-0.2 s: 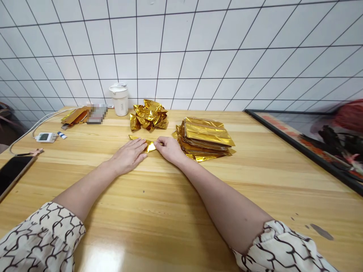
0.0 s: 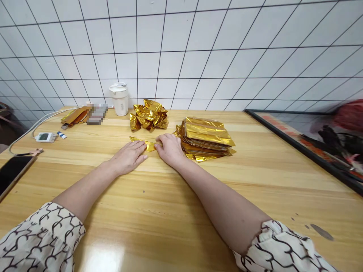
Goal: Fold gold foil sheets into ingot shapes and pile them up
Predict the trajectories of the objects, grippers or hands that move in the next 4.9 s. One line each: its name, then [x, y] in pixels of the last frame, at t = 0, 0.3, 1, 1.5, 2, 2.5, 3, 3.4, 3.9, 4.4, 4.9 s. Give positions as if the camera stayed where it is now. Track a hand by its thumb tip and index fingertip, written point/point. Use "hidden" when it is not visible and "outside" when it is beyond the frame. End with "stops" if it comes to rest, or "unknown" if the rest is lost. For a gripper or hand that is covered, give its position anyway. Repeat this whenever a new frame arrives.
left hand: [147, 156]/[148, 148] [147, 155]/[150, 146] [141, 149]/[136, 148] [138, 145]/[135, 147] [134, 140]/[135, 137] [142, 144]/[141, 149] [143, 145]/[141, 150] [130, 140]/[130, 144] [126, 140]/[129, 142] [126, 139]/[130, 139] [131, 140]/[131, 138]
right hand: [155, 144]/[153, 142] [146, 150]/[140, 144] [156, 144]/[157, 146] [157, 146]/[156, 146] [156, 146]/[157, 146] [147, 146]/[148, 145] [145, 147]/[147, 151] [154, 141]/[156, 146] [158, 140]/[157, 143] [157, 140]/[157, 144] [156, 138]/[159, 139]

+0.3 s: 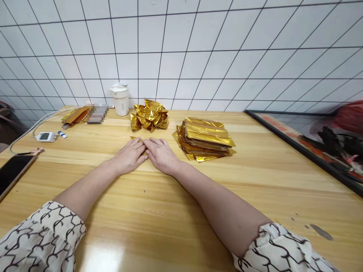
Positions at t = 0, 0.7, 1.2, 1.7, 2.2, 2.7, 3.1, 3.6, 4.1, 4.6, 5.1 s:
gold foil sheet: [142, 142] [146, 146] [147, 145] [145, 148] [147, 146] [145, 149] [144, 144] [145, 143] [145, 143] [145, 140] [145, 140]
left hand: [148, 155]/[151, 146] [142, 149]/[137, 148] [139, 145]/[136, 147] [135, 140]/[136, 137] [143, 144]/[142, 149] [143, 145]/[142, 150] [130, 140]/[131, 144] [127, 140]/[130, 142] [127, 139]/[130, 139] [132, 139]/[132, 138] [136, 141]/[132, 141]
right hand: [146, 150]/[140, 144] [157, 144]/[158, 146] [158, 146]/[157, 146] [157, 146]/[158, 146] [148, 146]/[148, 145] [146, 147]/[148, 151] [155, 141]/[156, 146] [159, 140]/[157, 143] [158, 140]/[158, 144] [157, 138]/[160, 140] [156, 140]/[159, 139]

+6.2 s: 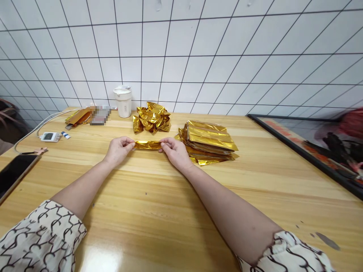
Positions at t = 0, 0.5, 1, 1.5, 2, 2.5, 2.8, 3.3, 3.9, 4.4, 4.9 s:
gold foil sheet: [147, 145] [146, 147] [146, 148] [147, 148] [148, 149] [149, 146] [158, 129] [160, 108] hidden hidden hidden
gold foil sheet: [211, 134] [211, 134] [211, 134] [211, 134] [211, 134] [211, 134] [211, 134] [211, 134] [209, 133] [208, 132] [143, 151]
left hand: [137, 143]/[134, 144] [136, 144]/[134, 145] [137, 145]/[134, 146] [138, 145]/[134, 146] [138, 146]/[134, 147] [141, 142]/[135, 139] [139, 136]/[135, 137] [139, 138]/[137, 139] [138, 141]/[138, 141] [139, 140]/[138, 142] [144, 142]/[140, 142]
right hand: [160, 144]/[157, 143] [159, 145]/[154, 143] [159, 148]/[153, 147] [159, 145]/[155, 149] [158, 145]/[155, 150] [159, 143]/[157, 146] [166, 130]/[164, 131] [166, 109]/[166, 105] [200, 144]/[195, 139] [200, 140]/[199, 148] [139, 166]/[139, 163]

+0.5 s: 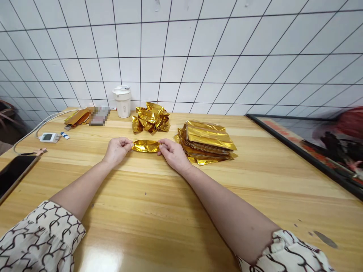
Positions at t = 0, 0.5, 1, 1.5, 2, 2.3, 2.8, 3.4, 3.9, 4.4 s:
gold foil sheet: [146, 147] [146, 148] [146, 148] [147, 150] [148, 146] [157, 129] [159, 108] hidden hidden hidden
gold foil sheet: [209, 134] [209, 134] [209, 134] [209, 134] [209, 134] [209, 134] [209, 134] [208, 133] [207, 132] [142, 151]
left hand: [136, 144]/[133, 145] [136, 145]/[133, 146] [138, 145]/[134, 147] [138, 146]/[134, 147] [141, 142]/[135, 140] [139, 136]/[135, 137] [138, 138]/[137, 139] [137, 141]/[137, 141] [139, 140]/[137, 142] [143, 142]/[140, 142]
right hand: [158, 145]/[153, 144] [158, 148]/[153, 147] [158, 145]/[154, 149] [157, 145]/[154, 150] [158, 143]/[156, 146] [166, 130]/[163, 131] [165, 109]/[165, 105] [200, 144]/[194, 139] [199, 140]/[199, 148] [139, 166]/[138, 163]

